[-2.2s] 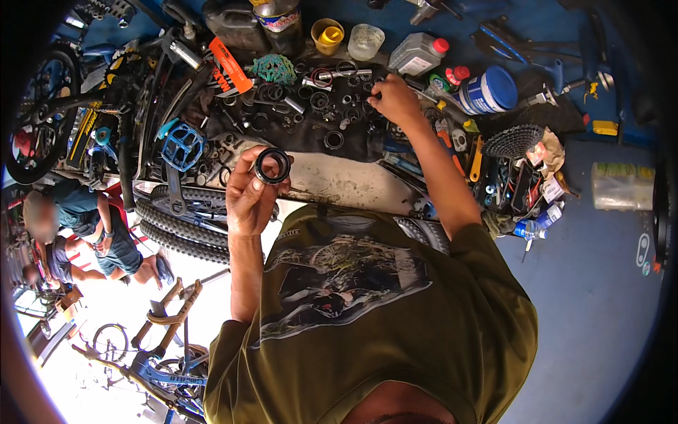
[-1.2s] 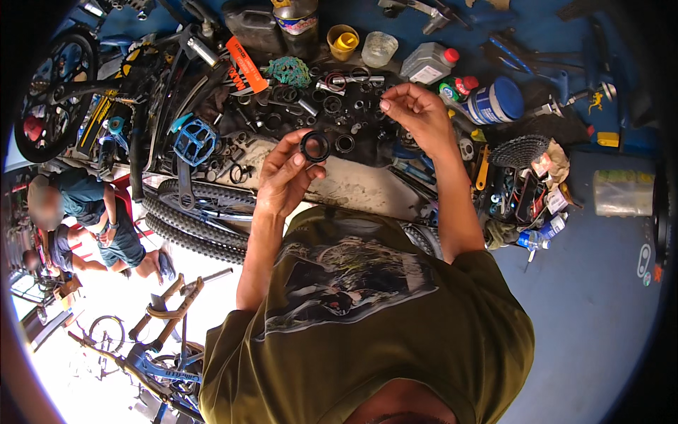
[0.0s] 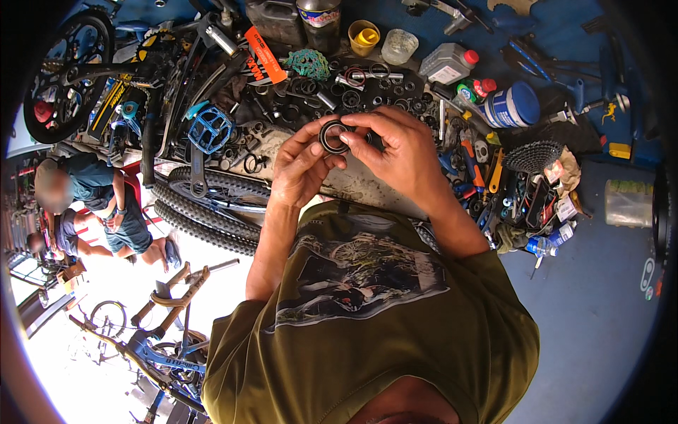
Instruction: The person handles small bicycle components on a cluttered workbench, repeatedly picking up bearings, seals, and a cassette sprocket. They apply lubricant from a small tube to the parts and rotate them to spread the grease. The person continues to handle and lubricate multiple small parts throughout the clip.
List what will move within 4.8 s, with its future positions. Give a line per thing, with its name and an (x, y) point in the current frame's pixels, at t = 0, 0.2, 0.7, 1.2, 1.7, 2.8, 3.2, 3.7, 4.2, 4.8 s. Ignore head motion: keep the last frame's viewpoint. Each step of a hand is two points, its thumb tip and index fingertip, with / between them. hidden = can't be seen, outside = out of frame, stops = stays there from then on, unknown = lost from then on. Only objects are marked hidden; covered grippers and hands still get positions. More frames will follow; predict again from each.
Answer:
black bearing cup with silver ring: (336, 137) (334, 136) (336, 134) (333, 134) (332, 126) (325, 148) (332, 151) (332, 148) (334, 144) (328, 138)
left hand: (317, 144)/(332, 118) (316, 142)/(332, 116) (326, 138)/(332, 113) (325, 137)/(330, 112) (309, 122)/(327, 105) (314, 116)/(327, 132) (326, 125)/(338, 137) (323, 122)/(339, 136) (317, 117)/(337, 128) (319, 112)/(340, 124)
right hand: (349, 138)/(351, 122) (349, 144)/(350, 123) (353, 151)/(349, 127) (352, 155)/(345, 130) (349, 166)/(347, 120) (344, 182)/(324, 139) (347, 186)/(327, 149) (350, 168)/(331, 156) (345, 164)/(336, 154) (351, 152)/(324, 138)

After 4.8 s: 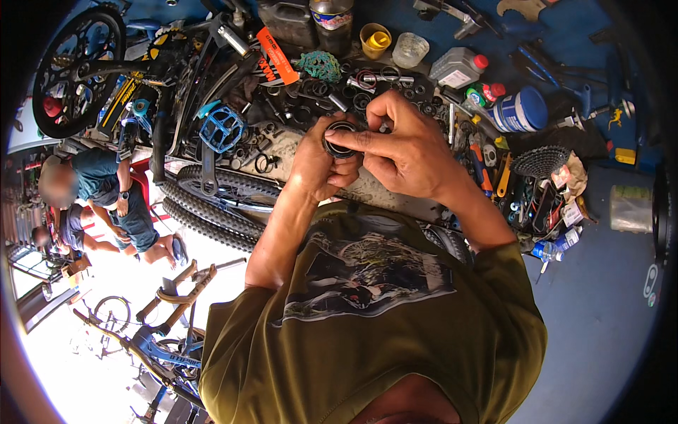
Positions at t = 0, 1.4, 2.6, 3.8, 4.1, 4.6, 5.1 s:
black bearing cup with silver ring: (341, 140) (325, 139) (319, 132) (336, 111) (342, 113) (349, 110) (350, 109)
left hand: (332, 113)/(353, 127) (292, 109)/(322, 130) (279, 113)/(315, 118) (297, 103)/(331, 100) (314, 110)/(331, 92) (334, 117)/(332, 100) (337, 118)/(333, 102)
right hand: (365, 154)/(339, 140) (373, 169)/(339, 134) (360, 158)/(338, 127) (351, 116)/(345, 96) (353, 113)/(351, 95) (348, 105)/(344, 91) (347, 105)/(342, 92)

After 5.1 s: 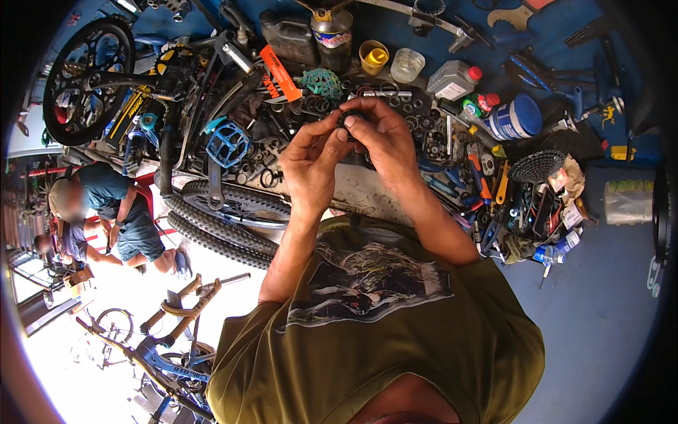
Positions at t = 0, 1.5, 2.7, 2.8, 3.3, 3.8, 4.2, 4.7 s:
black bearing cup with silver ring: (352, 125) (351, 124) (344, 118) (344, 117) (344, 119) (348, 118) (341, 112) (342, 112)
left hand: (340, 134)/(336, 118) (338, 135)/(333, 118) (331, 125)/(327, 113) (331, 124)/(327, 112) (332, 126)/(327, 112) (339, 129)/(333, 114) (330, 120)/(321, 105) (334, 123)/(323, 111)
right hand: (349, 121)/(344, 109) (346, 123)/(340, 109) (346, 113)/(337, 101) (345, 113)/(336, 101) (346, 113)/(337, 99) (349, 111)/(338, 101) (353, 110)/(338, 93) (353, 106)/(339, 92)

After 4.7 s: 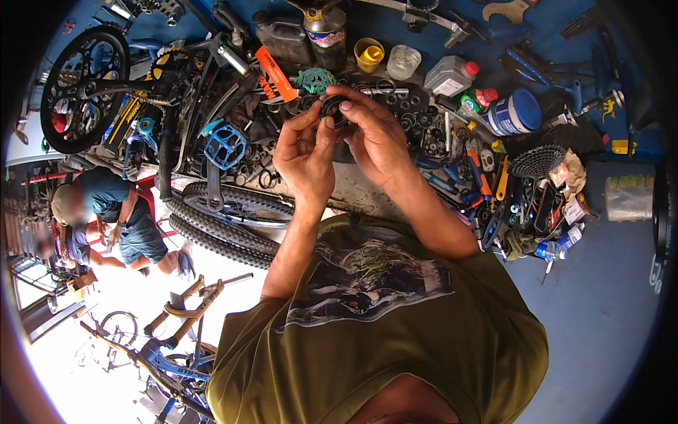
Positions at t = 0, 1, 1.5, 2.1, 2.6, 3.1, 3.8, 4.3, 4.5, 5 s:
black bearing cup with silver ring: (336, 111) (330, 110) (331, 114) (317, 109) (303, 129) (311, 132) (320, 139) (310, 139) (311, 141) (316, 145)
left hand: (329, 123)/(317, 111) (321, 121)/(311, 105) (322, 124)/(311, 108) (282, 109)/(314, 95) (268, 105)/(304, 114) (276, 103)/(303, 118) (287, 111)/(309, 121) (288, 107)/(311, 122) (288, 108)/(312, 124) (295, 108)/(313, 127)
right hand: (347, 105)/(332, 91) (346, 118)/(333, 91) (347, 120)/(332, 94) (336, 123)/(336, 110) (317, 149)/(314, 109) (311, 148)/(316, 117) (322, 129)/(323, 125) (332, 144)/(318, 130) (333, 146)/(318, 130) (336, 150)/(318, 136)

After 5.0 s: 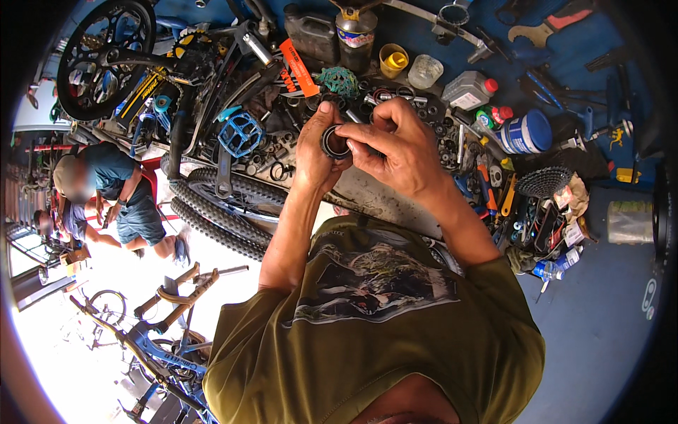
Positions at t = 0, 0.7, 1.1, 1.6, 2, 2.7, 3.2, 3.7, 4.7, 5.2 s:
black bearing cup with silver ring: (337, 142) (338, 148) (340, 155) (330, 138) (329, 136) (329, 136) (308, 140) (336, 135) (346, 153) (352, 158)
left hand: (321, 103)/(336, 124) (332, 113)/(350, 125) (341, 121)/(356, 140) (321, 104)/(333, 124) (309, 99)/(331, 115) (314, 103)/(330, 123) (295, 101)/(314, 125) (321, 115)/(340, 124) (320, 138)/(333, 138) (326, 135)/(338, 141)
right hand: (358, 148)/(344, 132) (356, 155)/(337, 142) (361, 162)/(345, 163) (387, 125)/(357, 109) (367, 149)/(346, 134) (363, 155)/(338, 137) (411, 145)/(413, 138) (370, 165)/(376, 130) (362, 155)/(355, 138) (363, 162)/(363, 145)

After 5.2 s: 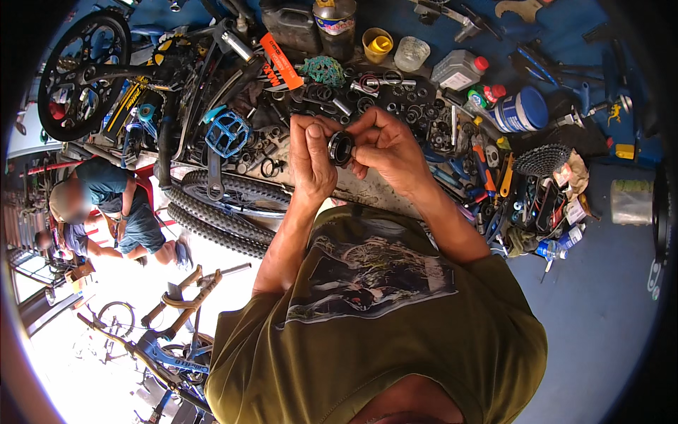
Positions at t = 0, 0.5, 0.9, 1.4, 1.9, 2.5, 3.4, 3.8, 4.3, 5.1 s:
black bearing cup with silver ring: (340, 148) (331, 150) (352, 148) (358, 162) (359, 173) (354, 182) (359, 166) (340, 137) stops
black bearing cup with silver ring: (376, 144) (376, 144) (376, 144) (376, 144) (376, 144) (376, 144) (376, 144) (378, 143) (363, 147) (334, 146)
left hand: (310, 127)/(324, 132) (315, 132)/(330, 139) (335, 135)/(337, 135) (346, 162)/(344, 160) (348, 175)/(349, 169) (344, 184)/(346, 184) (355, 178)/(355, 169) (333, 150)/(341, 141) (342, 144)/(354, 138) (316, 149)/(324, 136)
right hand: (352, 152)/(351, 134) (348, 166)/(348, 138) (348, 169)/(355, 135) (363, 178)/(362, 149) (363, 190)/(365, 164) (358, 188)/(360, 183) (371, 152)/(367, 177) (380, 154)/(385, 132) (362, 164)/(366, 132) (422, 96)/(420, 91)

